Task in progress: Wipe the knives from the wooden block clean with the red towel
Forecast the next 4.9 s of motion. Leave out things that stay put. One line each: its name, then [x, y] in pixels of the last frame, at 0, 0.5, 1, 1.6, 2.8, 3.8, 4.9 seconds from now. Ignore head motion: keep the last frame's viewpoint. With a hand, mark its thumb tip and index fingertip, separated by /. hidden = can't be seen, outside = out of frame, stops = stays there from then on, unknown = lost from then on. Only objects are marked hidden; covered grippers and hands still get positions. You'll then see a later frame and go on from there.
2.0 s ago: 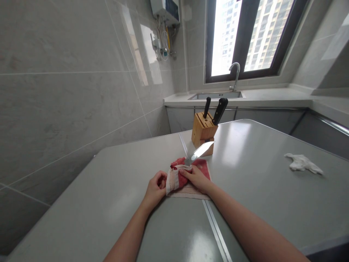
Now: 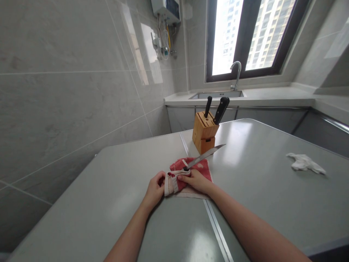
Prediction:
left hand: [170, 183]/[169, 182] [171, 183]/[170, 182] [171, 184]/[175, 178] [172, 184]/[176, 181] unknown

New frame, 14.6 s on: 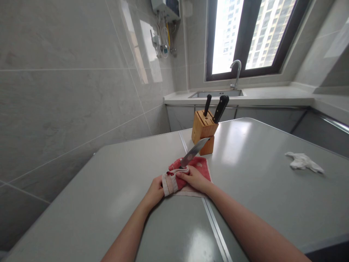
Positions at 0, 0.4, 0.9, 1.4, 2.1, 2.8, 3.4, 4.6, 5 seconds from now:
steel kitchen knife with silver handle: [187, 159] [187, 159] [186, 158] [190, 158] [190, 158] [190, 157] [168, 168] [163, 165] [162, 162]
red towel with striped border: [182, 180] [182, 180] [182, 180] [184, 177] [185, 177] [186, 174] [187, 173] stops
left hand: [174, 185]/[178, 178] [174, 186]/[178, 178] [169, 178]/[174, 175] [171, 181]/[175, 177] [173, 182]/[176, 180] [169, 177]/[167, 185] [157, 170]/[156, 175] [142, 169]/[144, 178] [141, 169]/[143, 177]
right hand: [177, 174]/[173, 171] [177, 174]/[173, 172] [178, 173]/[176, 168] [182, 167]/[180, 162] [183, 165]/[181, 162] [186, 162]/[182, 158] [189, 158]/[185, 157] [193, 155]/[190, 153] [193, 155]/[190, 154]

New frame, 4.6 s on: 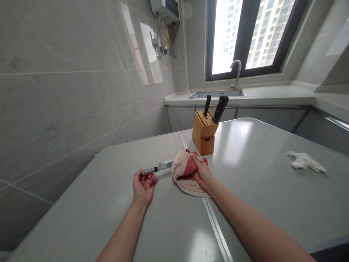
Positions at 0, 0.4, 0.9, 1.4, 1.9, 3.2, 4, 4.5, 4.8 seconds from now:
steel kitchen knife with silver handle: [164, 165] [162, 163] [164, 163] [166, 164] [169, 167] [188, 159] stops
red towel with striped border: [189, 172] [189, 172] [187, 173] [187, 173] [187, 174] [184, 180] stops
left hand: [143, 169]/[145, 179] [142, 170]/[144, 177] [145, 170]/[145, 179] [147, 171]/[148, 178] [156, 172]/[158, 178] [173, 181]/[178, 176] stops
right hand: [193, 155]/[191, 153] [193, 155]/[190, 154] [189, 159]/[185, 157] [189, 159]/[186, 157] [188, 160]/[185, 158] [179, 173]/[178, 166] [181, 170]/[180, 163] stops

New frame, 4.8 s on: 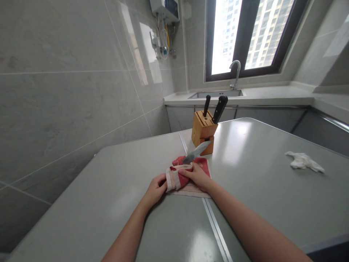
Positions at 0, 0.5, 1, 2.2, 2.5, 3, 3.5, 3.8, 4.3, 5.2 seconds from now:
left hand: [172, 180]/[177, 174] [172, 180]/[176, 175] [172, 180]/[177, 175] [172, 181]/[176, 175] [172, 181]/[177, 175] [172, 181]/[177, 176] [172, 181]/[177, 176] [172, 182]/[177, 176] [172, 182]/[176, 177] [172, 185]/[172, 187]
right hand: [181, 170]/[178, 164] [180, 170]/[178, 164] [180, 171]/[177, 164] [180, 170]/[178, 164] [180, 170]/[177, 164] [180, 171]/[177, 164] [180, 171]/[178, 164] [180, 171]/[177, 164] [180, 171]/[177, 164] [178, 178]/[177, 169]

